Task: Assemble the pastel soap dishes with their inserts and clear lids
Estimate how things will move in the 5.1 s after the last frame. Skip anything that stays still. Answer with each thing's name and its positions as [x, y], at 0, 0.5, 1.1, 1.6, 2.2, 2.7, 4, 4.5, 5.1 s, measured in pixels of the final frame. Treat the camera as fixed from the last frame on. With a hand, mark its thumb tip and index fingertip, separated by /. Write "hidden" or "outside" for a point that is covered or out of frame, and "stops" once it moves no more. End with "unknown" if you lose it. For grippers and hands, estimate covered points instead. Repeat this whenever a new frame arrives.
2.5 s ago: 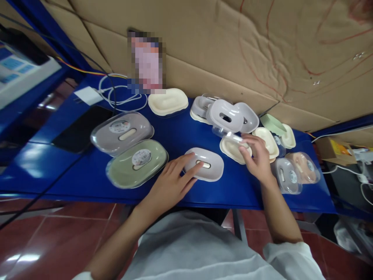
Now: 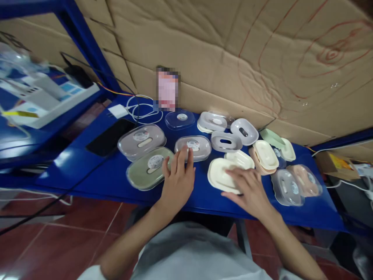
cream soap tray: [224, 175] [209, 177] [194, 180] hidden hidden hidden hidden hidden hidden
gray soap dish: [226, 142] [229, 141] [212, 170] [202, 173] [201, 171] [202, 175] [196, 174] [194, 173] [195, 153]
clear lid with sticker: [214, 120] [214, 120] [214, 120] [214, 120] [214, 120] [232, 154] [199, 171] [197, 170] [195, 151]
clear lid with sticker: [180, 119] [180, 119] [180, 119] [180, 119] [180, 119] [180, 119] [180, 119] [179, 122] [240, 155]
left hand: [191, 170]/[196, 153] [199, 190]/[200, 185] [195, 190]/[203, 180] [190, 187]/[197, 173] [195, 187]/[199, 175] [194, 189]/[197, 175] [194, 187]/[198, 173] [194, 188]/[200, 176] [196, 172]/[194, 154]
right hand: [222, 191]/[224, 170] [236, 152]/[237, 151] [221, 176]/[215, 163] [211, 192]/[200, 178] [217, 166]/[210, 153] [242, 142]/[231, 142] [214, 164]/[203, 150] [187, 132]/[178, 113] [238, 167]/[245, 148]

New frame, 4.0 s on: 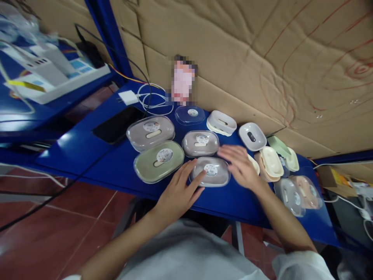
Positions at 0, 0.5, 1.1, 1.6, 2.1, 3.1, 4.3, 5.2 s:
gray soap dish: [210, 173] [210, 173] [206, 152] [202, 137] stops
clear lid with sticker: [210, 170] [210, 170] [206, 149] [203, 134] stops
clear lid with sticker: [190, 115] [189, 117] [250, 159] [225, 173] [220, 170] [219, 161] stops
cream soap tray: [217, 129] [217, 129] [217, 129] [217, 129] [215, 127] [222, 195] [206, 188] hidden
gray soap dish: [252, 136] [252, 136] [252, 136] [252, 136] [252, 136] [252, 136] [223, 184] [213, 190]
left hand: [200, 185]/[206, 172] [199, 186]/[208, 175] [203, 170]/[203, 152] [217, 196]/[225, 183] [214, 196]/[221, 182] [209, 208]/[213, 196] [206, 201]/[215, 185] [206, 205]/[210, 194]
right hand: [224, 164]/[214, 149] [196, 129]/[189, 108] [247, 171]/[256, 152] [236, 158]/[232, 146] [222, 135]/[218, 128] [242, 181]/[236, 172] [224, 210]/[217, 193] [226, 174]/[224, 157]

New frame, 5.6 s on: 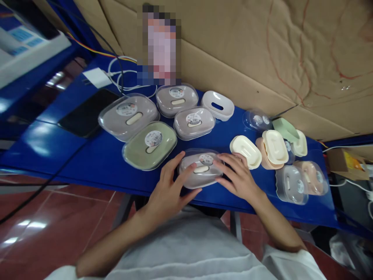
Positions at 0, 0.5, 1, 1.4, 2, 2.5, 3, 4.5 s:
clear lid with sticker: [202, 164] [200, 166] [200, 166] [201, 165] [128, 113] [124, 104] stops
gray soap dish: [201, 170] [199, 168] [199, 168] [201, 167] [130, 120] [125, 110] stops
cream soap tray: [246, 151] [246, 151] [246, 151] [246, 151] [244, 149] [229, 151] [225, 156] hidden
gray soap dish: [217, 106] [217, 106] [217, 106] [217, 106] [217, 106] [217, 106] [224, 110] [218, 153]
clear lid with sticker: [258, 120] [258, 120] [258, 120] [258, 120] [258, 120] [258, 120] [258, 120] [228, 127]
left hand: [196, 185]/[196, 165] [194, 183]/[193, 173] [194, 183]/[192, 174] [193, 182]/[196, 169] [133, 140]/[105, 114] [175, 163]/[169, 143] [207, 163]/[210, 162] [202, 165]/[211, 160]
right hand: [219, 177]/[213, 162] [214, 182]/[212, 167] [214, 180]/[205, 174] [214, 181]/[209, 172] [243, 153]/[242, 147] [250, 151]/[244, 143] [228, 124]/[227, 118] [236, 137]/[239, 122]

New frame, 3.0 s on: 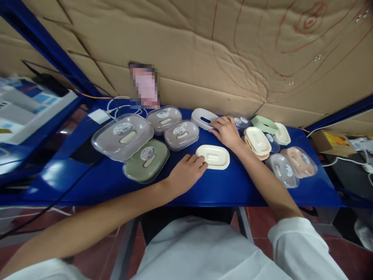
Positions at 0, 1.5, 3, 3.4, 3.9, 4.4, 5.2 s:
gray soap dish: [205, 119] [205, 156] [205, 156] [205, 155] [207, 155] [211, 129] [216, 119]
clear lid with sticker: [241, 122] [212, 132] [207, 155] [206, 155] [208, 153] [212, 126] [217, 117]
clear lid with sticker: hidden [214, 128] [213, 130] [213, 130] [225, 137] [234, 143] [197, 143]
cream soap tray: [258, 140] [258, 140] [258, 140] [258, 140] [258, 140] [258, 140] [226, 157]
left hand: [197, 166]/[201, 165] [193, 168]/[200, 162] [193, 169]/[201, 162] [194, 169]/[202, 161] [196, 167]/[204, 160] [208, 145]/[213, 132] [212, 172]/[219, 163]
right hand: [210, 129]/[209, 125] [219, 139]/[219, 126] [226, 147]/[222, 134] [217, 170]/[211, 147] [224, 149]/[224, 142] [228, 157]/[226, 148] [227, 167]/[222, 164]

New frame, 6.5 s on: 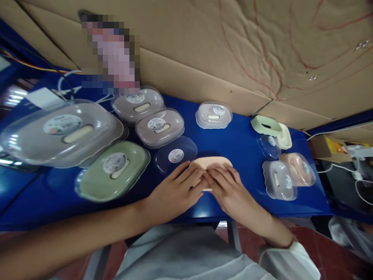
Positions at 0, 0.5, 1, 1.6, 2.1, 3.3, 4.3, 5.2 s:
clear lid with sticker: [176, 155] [178, 153] [210, 163] [205, 153] [223, 134] stops
peach soap dish: [211, 167] [211, 169] [210, 168] [205, 156] [221, 138] stops
green soap dish: [266, 125] [266, 125] [266, 125] [266, 125] [266, 125] [214, 170] [203, 166] [206, 166]
cream soap tray: [284, 136] [284, 136] [284, 136] [284, 136] [284, 136] [281, 132] [203, 173] hidden
clear lid with sticker: [269, 145] [269, 145] [269, 145] [269, 145] [269, 145] [269, 145] [269, 145] [207, 162]
left hand: [200, 189]/[207, 178] [176, 177]/[184, 163] [190, 182]/[209, 175] [188, 172]/[204, 166] [196, 179]/[209, 169] [199, 185]/[199, 181] [194, 187]/[194, 188] [190, 177]/[202, 160]
right hand: [212, 189]/[201, 174] [210, 189]/[202, 169] [219, 184]/[217, 155] [213, 171]/[213, 149] [253, 145]/[261, 135] [277, 125]/[281, 138] [215, 189]/[203, 181] [220, 182]/[215, 158]

